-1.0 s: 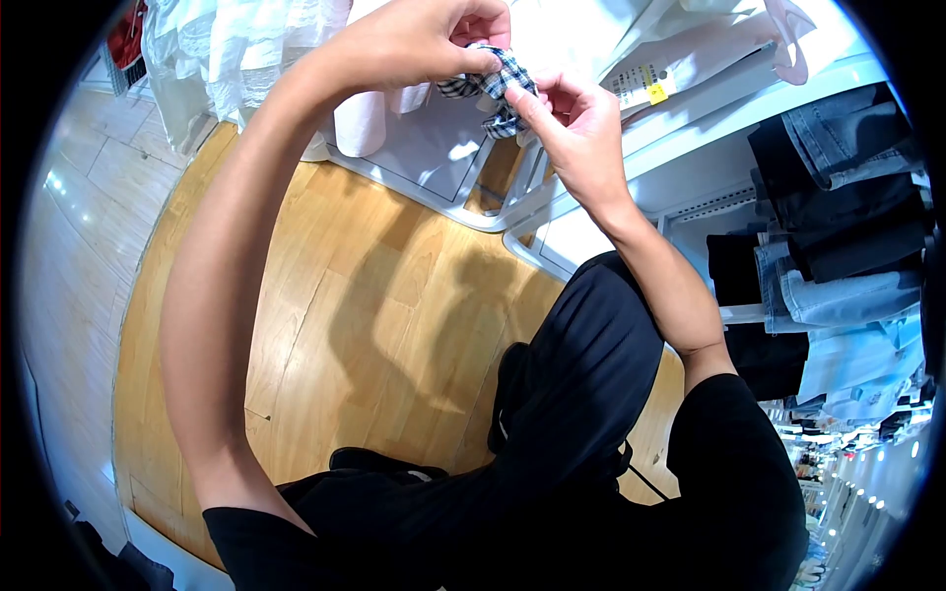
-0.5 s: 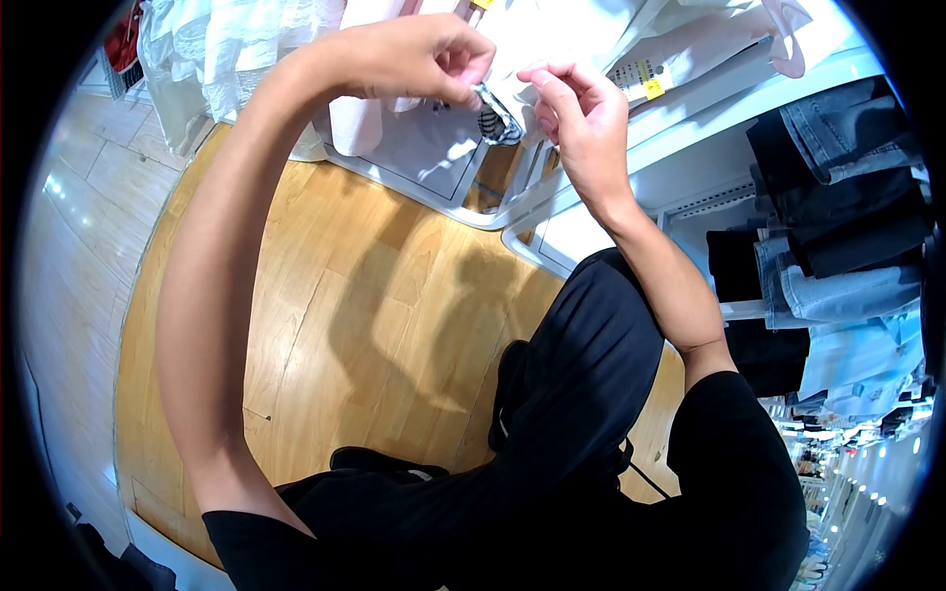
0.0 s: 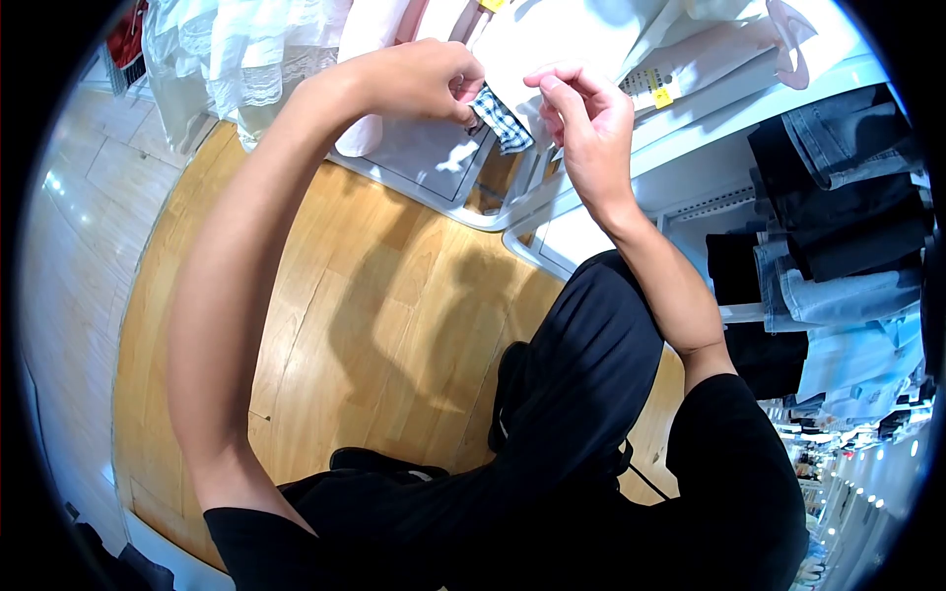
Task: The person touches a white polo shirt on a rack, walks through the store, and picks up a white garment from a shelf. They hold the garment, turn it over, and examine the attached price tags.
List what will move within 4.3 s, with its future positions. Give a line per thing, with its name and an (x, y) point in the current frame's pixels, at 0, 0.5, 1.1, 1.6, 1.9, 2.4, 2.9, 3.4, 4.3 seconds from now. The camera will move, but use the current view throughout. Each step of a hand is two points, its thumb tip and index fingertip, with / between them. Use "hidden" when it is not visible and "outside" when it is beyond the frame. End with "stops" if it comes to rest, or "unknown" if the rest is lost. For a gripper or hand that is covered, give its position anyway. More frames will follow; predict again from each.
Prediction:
white garment with blue checked trim: (532, 52) (533, 58) (553, 34) (511, 10) (497, 21) (544, 13) stops
white price tag with yellow sticker: hidden hidden hidden (429, 56) (473, 87) (492, 98) (489, 104) (488, 101) (499, 106)
left hand: (466, 119)/(446, 100) (451, 159)/(420, 132) (419, 77)/(418, 73) (333, 10)/(327, 23) (368, 37)/(360, 52) (469, 50)/(424, 58) (488, 63)/(461, 65) (488, 57)/(468, 65) (496, 65)/(477, 78)
right hand: (545, 81)/(532, 87) (545, 82)/(529, 87) (530, 92)/(518, 102) (532, 85)/(525, 100) (497, 96)/(491, 93) (497, 90)/(488, 85) (512, 84)/(491, 106) (525, 85)/(516, 97) (549, 76)/(536, 86)

